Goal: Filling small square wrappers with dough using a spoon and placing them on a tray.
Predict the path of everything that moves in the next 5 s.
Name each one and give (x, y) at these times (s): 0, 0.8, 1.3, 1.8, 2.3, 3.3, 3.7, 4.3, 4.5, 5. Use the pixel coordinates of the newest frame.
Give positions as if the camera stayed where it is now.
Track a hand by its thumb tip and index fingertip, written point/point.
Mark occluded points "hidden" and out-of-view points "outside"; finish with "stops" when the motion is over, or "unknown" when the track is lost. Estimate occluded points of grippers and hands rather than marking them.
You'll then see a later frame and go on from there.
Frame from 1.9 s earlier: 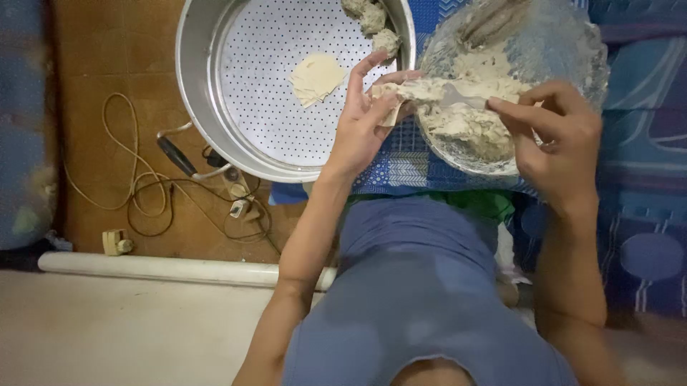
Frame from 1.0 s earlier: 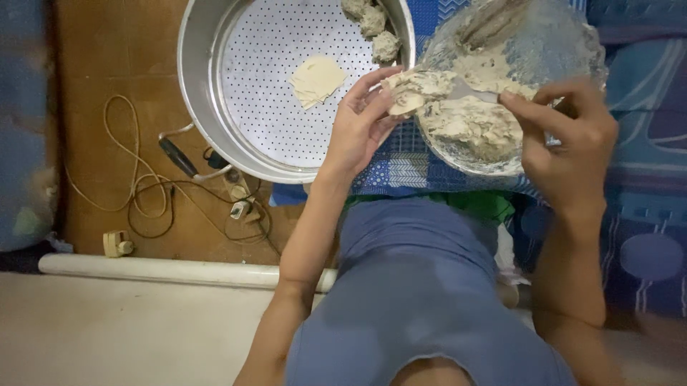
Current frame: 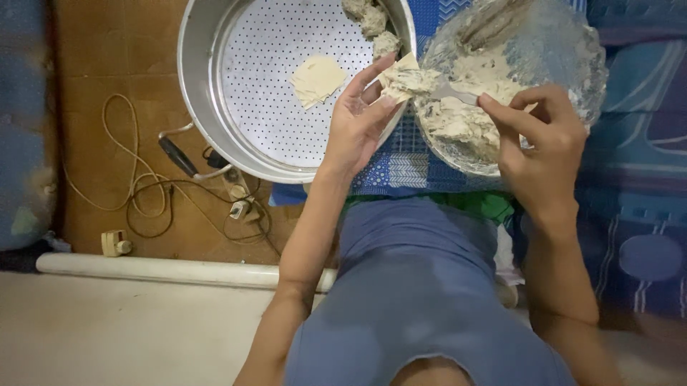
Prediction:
metal fork: (464, 98) (471, 97) (461, 102) (444, 104) (505, 96) (453, 114) (481, 112) (506, 118) (508, 130) (490, 127)
square wrapper with dough filling: (400, 80) (391, 81) (396, 83) (393, 85) (384, 78) (382, 82) (393, 86) (375, 81) (379, 90) (384, 105)
left hand: (396, 100)/(391, 60) (371, 78)/(376, 61) (379, 80)/(381, 54) (379, 84)/(388, 61) (365, 77)/(371, 53) (347, 70)/(368, 46) (364, 73)/(380, 59) (362, 84)/(369, 58) (369, 93)/(377, 59) (370, 92)/(391, 74)
right hand: (494, 106)/(482, 98) (498, 107)/(492, 99) (490, 114)/(484, 98) (465, 114)/(455, 109) (533, 114)/(525, 101) (496, 126)/(471, 118) (514, 123)/(503, 114) (547, 137)/(529, 118) (515, 121)/(524, 119) (493, 118)/(498, 117)

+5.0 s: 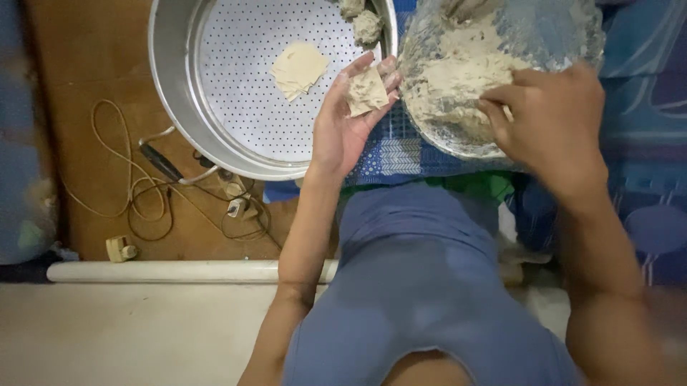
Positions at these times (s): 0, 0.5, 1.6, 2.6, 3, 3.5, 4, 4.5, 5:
metal fork: (481, 105) (471, 83) (472, 96) (424, 101) (450, 77) (449, 84) (463, 88) (473, 78) (457, 69)
square wrapper with dough filling: (366, 91) (368, 91) (350, 86) (364, 91) (363, 84) (365, 88) (375, 98) (375, 96) (378, 102)
left hand: (349, 79)/(371, 57) (350, 80)/(374, 56) (358, 86)/(344, 48) (356, 91)/(344, 41) (355, 90)/(351, 49) (360, 96)/(355, 50) (366, 98)/(364, 54) (365, 100)/(360, 52) (370, 107)/(372, 57)
right hand: (483, 96)/(489, 94) (500, 97)/(495, 80) (490, 105)/(490, 97) (466, 108)/(437, 98) (482, 83)/(465, 77) (492, 85)/(482, 73) (541, 72)/(485, 78) (516, 62)/(500, 64) (516, 60)/(474, 62)

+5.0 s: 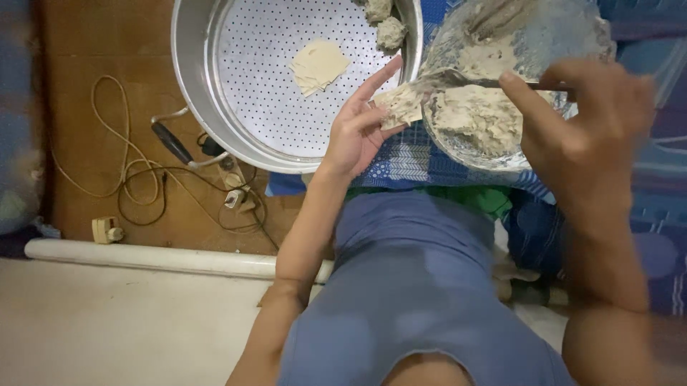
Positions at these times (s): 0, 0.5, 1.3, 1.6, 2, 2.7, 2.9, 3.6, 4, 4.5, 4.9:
metal fork: (483, 81) (499, 69) (491, 95) (503, 90) (514, 74) (501, 92) (498, 92) (477, 114) (459, 121) (487, 114) (507, 108)
square wrapper with dough filling: (398, 106) (398, 103) (398, 103) (398, 102) (397, 102) (403, 122) (409, 124) (398, 105) (399, 101) (393, 85) (392, 79)
left hand: (391, 110)/(397, 62) (393, 109)/(389, 56) (392, 110)/(391, 60) (392, 102)/(396, 57) (393, 110)/(389, 56) (396, 127)/(385, 44) (406, 122)/(384, 42) (391, 111)/(404, 77) (391, 103)/(404, 68) (384, 93)/(386, 46) (384, 87)/(369, 36)
right hand: (540, 79)/(501, 77) (554, 66)/(543, 66) (537, 88)/(514, 90) (542, 86)/(532, 86) (542, 73)/(543, 71) (525, 96)/(525, 96) (521, 96)/(518, 96) (510, 130)/(507, 122) (497, 126)/(477, 116) (516, 119)/(507, 112) (532, 122)/(524, 111)

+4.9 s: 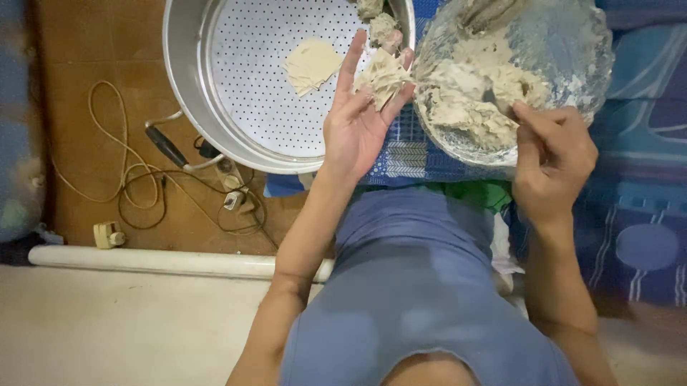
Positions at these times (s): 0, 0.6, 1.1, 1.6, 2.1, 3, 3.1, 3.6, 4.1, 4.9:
metal fork: (500, 104) (448, 119) (463, 113) (474, 109) (523, 88) (486, 99) (489, 97) (495, 91) (482, 95) (476, 102)
square wrapper with dough filling: (383, 77) (390, 71) (398, 73) (398, 64) (379, 72) (403, 94) (400, 90) (389, 89) (397, 91) (400, 89)
left hand: (375, 86)/(359, 35) (386, 86)/(380, 35) (383, 103)/(395, 33) (400, 75)/(346, 18) (386, 87)/(360, 34) (404, 108)/(392, 75) (399, 102)/(397, 67) (385, 98)/(360, 44) (398, 100)/(366, 44) (400, 101)/(385, 63)
right hand: (525, 117)/(517, 106) (470, 132)/(461, 122) (484, 124)/(478, 115) (501, 116)/(492, 110) (553, 105)/(550, 97) (494, 97)/(501, 96) (499, 92)/(501, 96) (539, 106)/(532, 121) (495, 88)/(497, 94) (501, 101)/(505, 111)

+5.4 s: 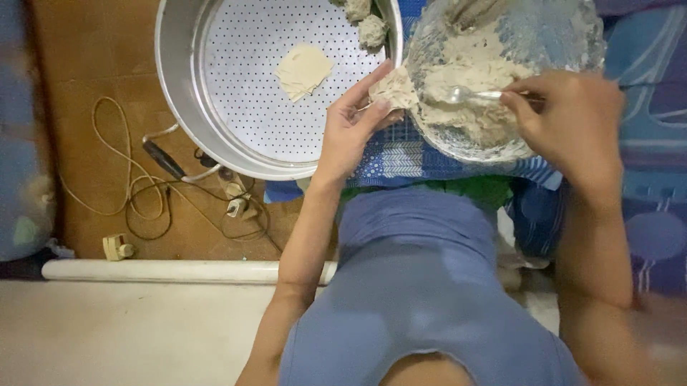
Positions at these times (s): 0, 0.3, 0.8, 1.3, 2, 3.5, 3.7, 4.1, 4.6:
metal fork: (485, 96) (512, 80) (457, 76) (465, 85) (471, 83) (461, 86) (463, 88) (509, 61) (458, 81)
square wrapper with dough filling: (393, 90) (388, 93) (396, 104) (406, 117) (404, 107) (392, 101) (392, 103) (378, 85) (384, 89)
left hand: (388, 104)/(388, 66) (377, 99)/(371, 55) (384, 107)/(376, 87) (385, 110)/(399, 93) (384, 94)/(420, 66) (406, 94)/(410, 65) (402, 93)/(409, 57) (387, 79)/(389, 40) (385, 80)/(372, 22)
right hand: (505, 95)/(510, 91) (542, 87)/(539, 87) (483, 73)/(477, 72) (479, 84)/(479, 78) (487, 78)/(488, 72) (480, 82)/(479, 78) (484, 86)/(485, 79) (527, 65)/(539, 60) (485, 85)/(483, 80)

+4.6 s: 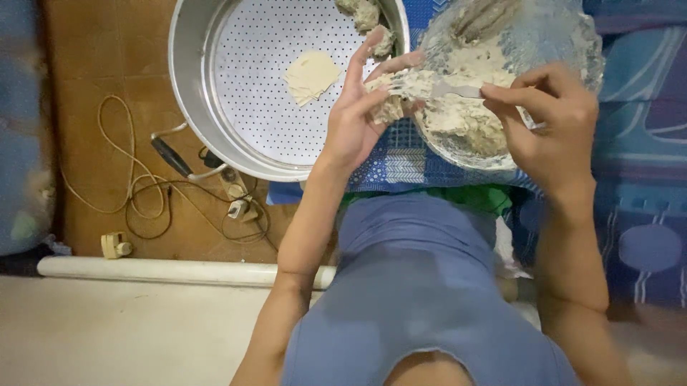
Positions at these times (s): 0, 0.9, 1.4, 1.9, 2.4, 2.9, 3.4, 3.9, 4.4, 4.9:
metal fork: (462, 91) (452, 101) (477, 92) (492, 82) (468, 108) (472, 108) (454, 118) (441, 121) (454, 105) (474, 101)
square wrapper with dough filling: (391, 96) (390, 97) (392, 99) (393, 89) (380, 76) (379, 102) (375, 89) (368, 82) (371, 82) (378, 83)
left hand: (392, 88)/(381, 32) (385, 85)/(380, 35) (372, 79)/(401, 56) (375, 71)/(398, 60) (340, 71)/(348, 25) (345, 110)/(380, 79) (339, 94)/(364, 53) (337, 93)/(357, 52) (346, 103)/(357, 70) (354, 77)/(365, 48)
right hand: (488, 95)/(486, 91) (474, 105)/(471, 101) (496, 93)/(500, 86) (510, 86)/(515, 86) (488, 113)/(492, 107) (497, 110)/(500, 107) (475, 121)/(473, 117) (461, 129)/(463, 121) (479, 116)/(477, 110) (498, 110)/(501, 108)

